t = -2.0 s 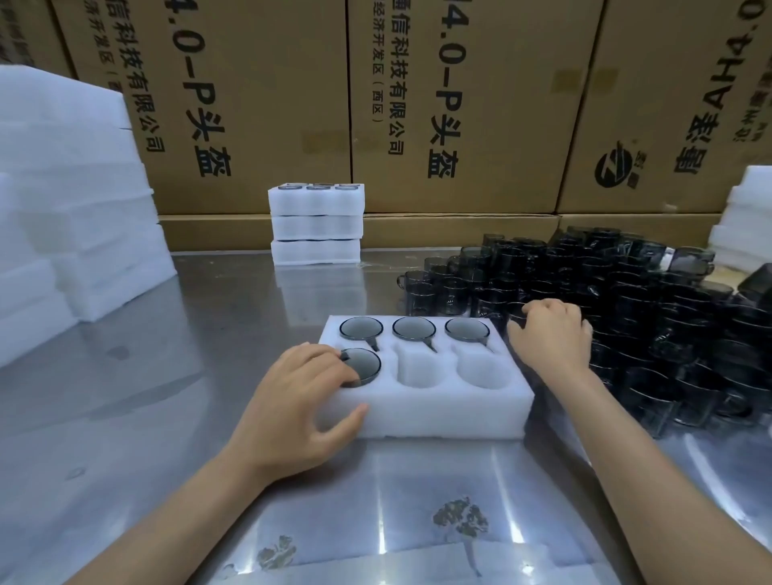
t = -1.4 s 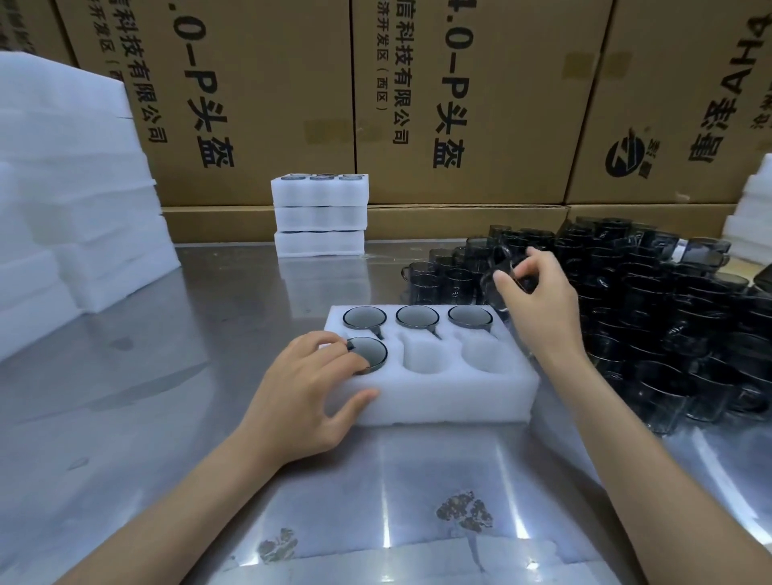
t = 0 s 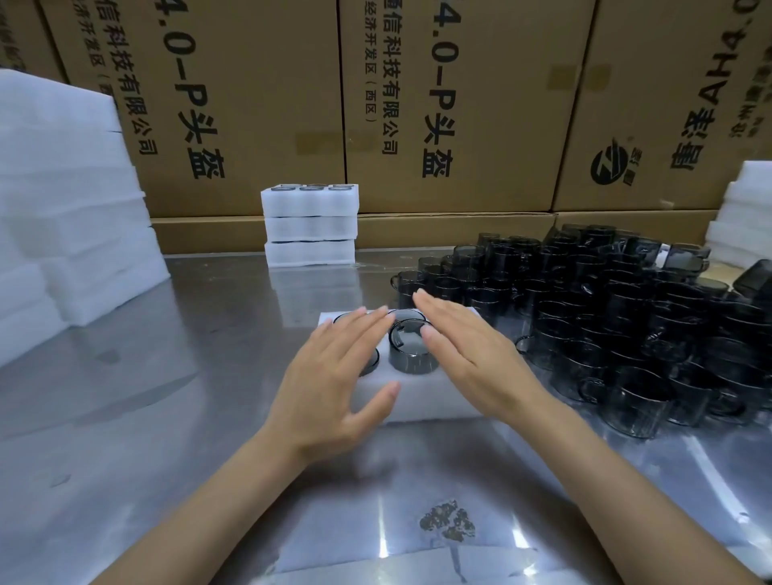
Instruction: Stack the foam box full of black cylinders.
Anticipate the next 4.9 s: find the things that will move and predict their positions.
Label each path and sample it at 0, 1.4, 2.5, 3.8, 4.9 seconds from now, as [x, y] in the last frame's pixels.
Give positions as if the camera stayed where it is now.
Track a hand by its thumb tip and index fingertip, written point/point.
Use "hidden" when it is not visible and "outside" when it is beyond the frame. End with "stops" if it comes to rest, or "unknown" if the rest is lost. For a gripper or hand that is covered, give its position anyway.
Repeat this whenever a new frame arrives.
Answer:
white foam tray: [410, 374] [410, 374] [410, 374] [402, 364] [302, 160]
black glass mug: [413, 346] [413, 355] [413, 355] [406, 355] [313, 150]
black glass mug: [549, 344] [539, 343] [478, 344] [464, 351] [332, 149]
left hand: [395, 379]/[393, 323] [426, 407]/[405, 372] [432, 398]/[417, 350] [325, 350]/[305, 350] [321, 319]/[305, 289]
right hand: [422, 327]/[412, 291] [535, 334]/[538, 332] [451, 331]/[461, 287] [481, 353]/[470, 389] [341, 153]/[352, 164]

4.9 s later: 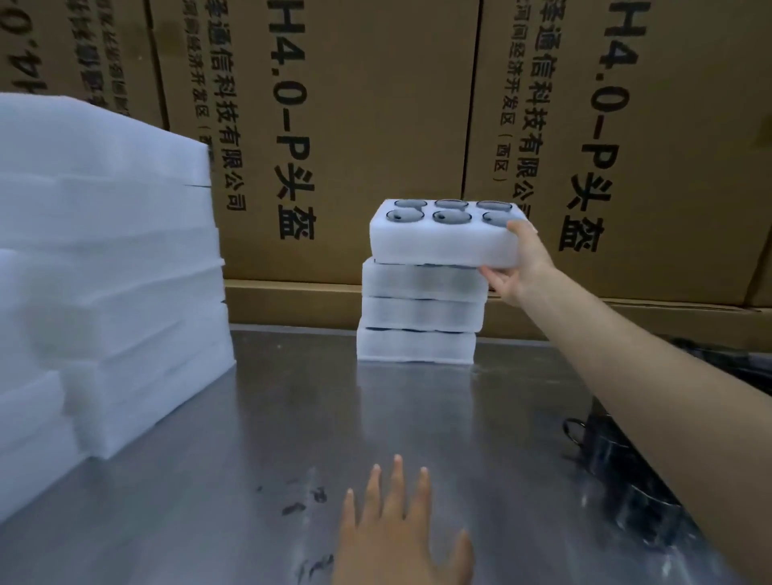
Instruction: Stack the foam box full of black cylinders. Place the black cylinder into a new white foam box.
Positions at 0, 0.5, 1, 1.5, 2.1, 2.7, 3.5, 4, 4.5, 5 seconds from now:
white foam tray: [449, 233] [426, 245] [428, 248] [434, 247] stops
white foam tray: [10, 280] [10, 280] [10, 280] [10, 280] [10, 280] outside outside outside outside outside
left hand: [473, 512]/[435, 436] [478, 545]/[434, 531] outside/[432, 532] [462, 519]/[426, 450] outside outside outside [296, 561]/[295, 533] outside outside/[513, 545]
right hand: [497, 223]/[505, 238] [470, 229]/[475, 241] [481, 237]/[479, 259] [479, 312]/[498, 320] outside outside outside outside/[705, 583] outside outside

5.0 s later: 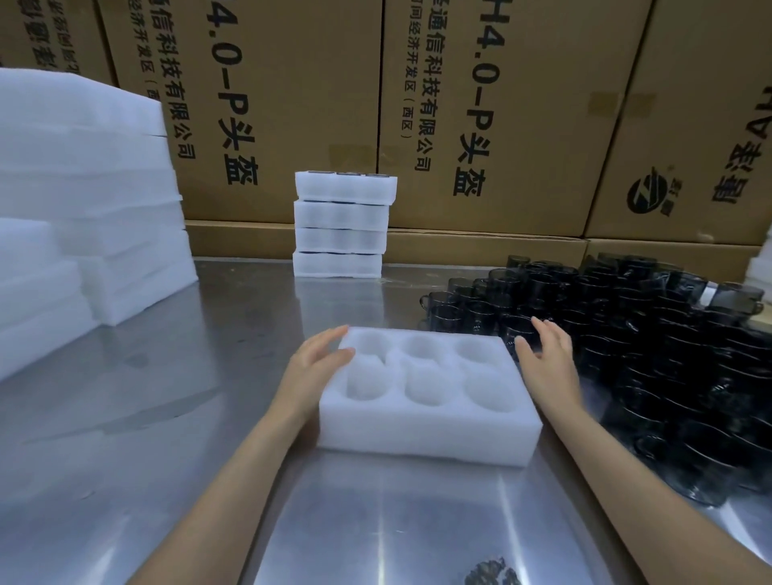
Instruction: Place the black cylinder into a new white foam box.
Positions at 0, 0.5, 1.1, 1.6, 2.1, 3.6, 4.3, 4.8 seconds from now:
white foam tray: [427, 393] [446, 402] stops
black glass mug: [521, 335] [524, 289] [382, 336] [384, 336] [381, 350] stops
black glass mug: hidden hidden hidden hidden hidden [463, 314] [440, 340] [444, 342]
left hand: [351, 348]/[349, 322] [360, 362]/[373, 339] [356, 363]/[373, 325] [361, 347]/[369, 300] [375, 369]/[388, 329] [365, 367]/[388, 354] [368, 366]/[391, 354] [429, 364]/[443, 308]
right hand: [518, 336]/[530, 317] [516, 298]/[543, 273] [375, 349]/[379, 295] [381, 340]/[385, 292] [381, 355]/[378, 328] [458, 278]/[468, 288] [418, 317]/[452, 328] [464, 326]/[452, 296]

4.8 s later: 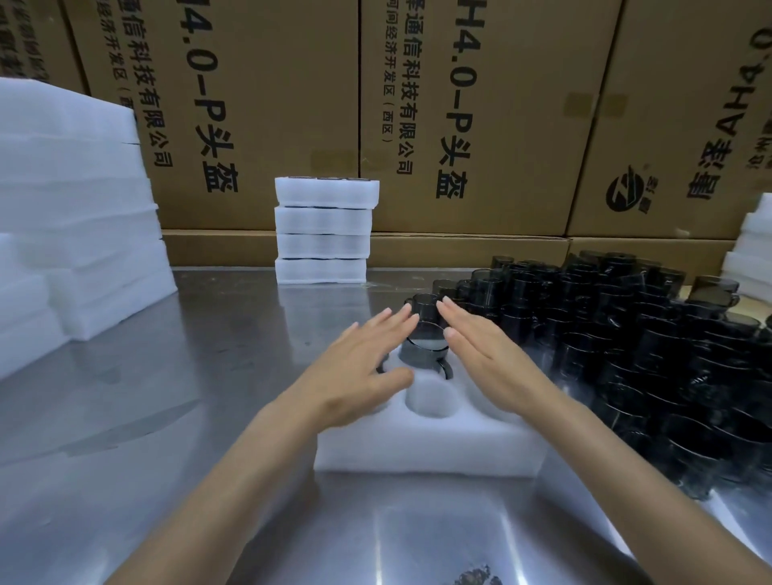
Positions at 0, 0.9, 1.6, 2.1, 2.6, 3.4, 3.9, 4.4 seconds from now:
black glass mug: hidden hidden [470, 320] [492, 315] [478, 344] [479, 356] stops
left hand: [409, 368]/[423, 310] [418, 375]/[427, 342] [405, 378]/[424, 351] [405, 378]/[425, 353] [403, 378]/[426, 353] [479, 373]/[484, 320] [471, 379]/[472, 345] [389, 365]/[395, 374]
right hand: [445, 328]/[433, 298] [439, 316]/[428, 316] [463, 329]/[460, 328] [505, 316]/[492, 323] [481, 344]/[479, 357] [494, 347]/[478, 315] [483, 355]/[469, 333] [548, 380]/[543, 363]

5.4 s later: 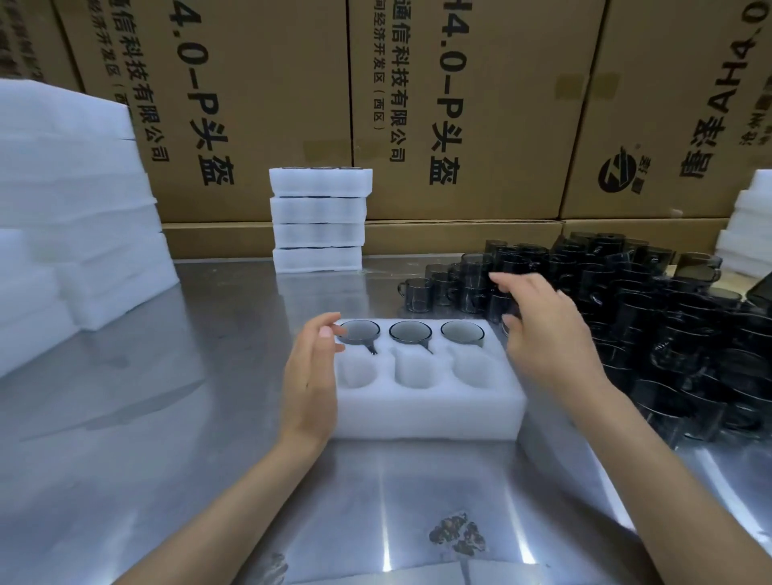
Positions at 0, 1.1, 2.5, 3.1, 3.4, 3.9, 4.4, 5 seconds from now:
black glass mug: [519, 316] [347, 355] [352, 370] stops
black glass mug: hidden hidden hidden [592, 366] [566, 369] [561, 386] [549, 343] [426, 336]
left hand: [324, 329]/[347, 316] [305, 339]/[344, 321] [345, 379]/[355, 346] [335, 368]/[358, 359] [334, 367]/[355, 363] [333, 368]/[356, 376] [343, 373]/[355, 383] [373, 405]/[361, 385]
right hand: [513, 313]/[493, 269] [347, 373]/[347, 312] [358, 370]/[346, 344] [571, 358]/[571, 337] [555, 359]/[546, 342] [553, 384]/[540, 356] [518, 335]/[542, 306] [410, 323]/[409, 294]

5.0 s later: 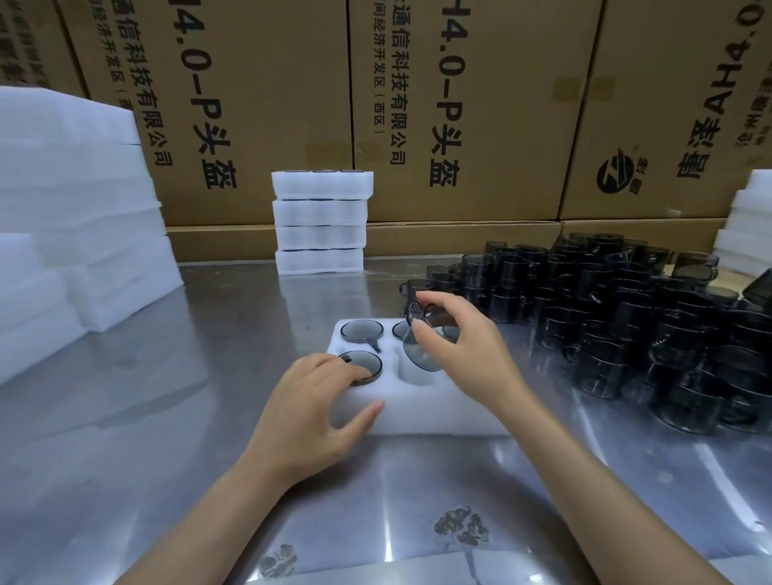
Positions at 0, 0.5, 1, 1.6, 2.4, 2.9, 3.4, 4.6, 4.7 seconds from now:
black glass mug: [429, 334] [415, 352] [415, 352] [419, 361] [414, 370] [422, 368] stops
black glass mug: hidden hidden hidden hidden hidden [557, 339] [532, 349] [476, 350] [477, 351]
left hand: [378, 401]/[366, 383] [378, 402]/[368, 382] [379, 403]/[370, 384] [388, 392]/[386, 335] [414, 408]/[411, 372] [411, 394]/[413, 379] stops
right hand: [413, 321]/[412, 294] [391, 346]/[392, 316] [392, 352]/[394, 334] [414, 351]/[410, 305] [421, 356]/[403, 332] [537, 337]/[544, 329] [510, 336]/[534, 360] [437, 345]/[470, 364] [439, 347]/[471, 367]

